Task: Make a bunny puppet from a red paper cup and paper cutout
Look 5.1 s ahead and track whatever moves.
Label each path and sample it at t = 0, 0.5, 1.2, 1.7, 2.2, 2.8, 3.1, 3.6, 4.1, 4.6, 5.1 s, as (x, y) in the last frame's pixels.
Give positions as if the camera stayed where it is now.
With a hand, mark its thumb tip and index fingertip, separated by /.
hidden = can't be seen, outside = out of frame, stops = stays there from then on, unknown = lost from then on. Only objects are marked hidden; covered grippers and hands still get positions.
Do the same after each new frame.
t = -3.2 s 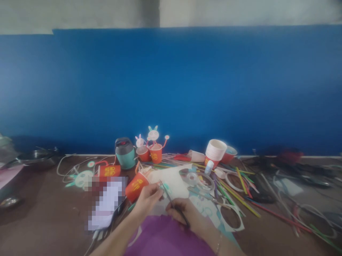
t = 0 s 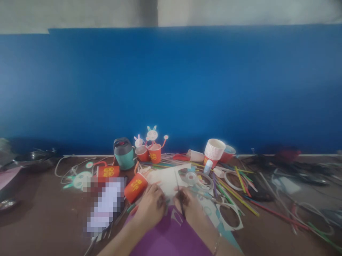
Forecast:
black-handled scissors: (180, 195) (187, 191) (172, 204) stops
small white and teal paper cutout: hidden (162, 192) (159, 184) (163, 187) stops
left hand: (160, 202)/(165, 202) (168, 197)/(166, 192) (159, 184)/(158, 189) (165, 188)/(161, 194) (165, 189)/(162, 195) (165, 189)/(161, 194) (165, 188)/(161, 194) stops
right hand: (171, 198)/(173, 193) (176, 194)/(179, 188) (164, 212)/(167, 217) (166, 208)/(169, 212) (166, 209)/(169, 212) (166, 208)/(169, 213) (166, 207)/(170, 213) (166, 207)/(170, 214) stops

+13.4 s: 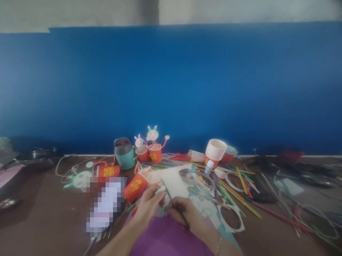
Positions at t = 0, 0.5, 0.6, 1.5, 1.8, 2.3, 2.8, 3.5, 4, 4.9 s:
right hand: (167, 209)/(170, 213) (164, 211)/(169, 215) (164, 212)/(169, 215) (165, 214)/(169, 213) (165, 212)/(169, 213) (165, 212)/(169, 214) (165, 211)/(169, 214) (169, 205)/(176, 204) stops

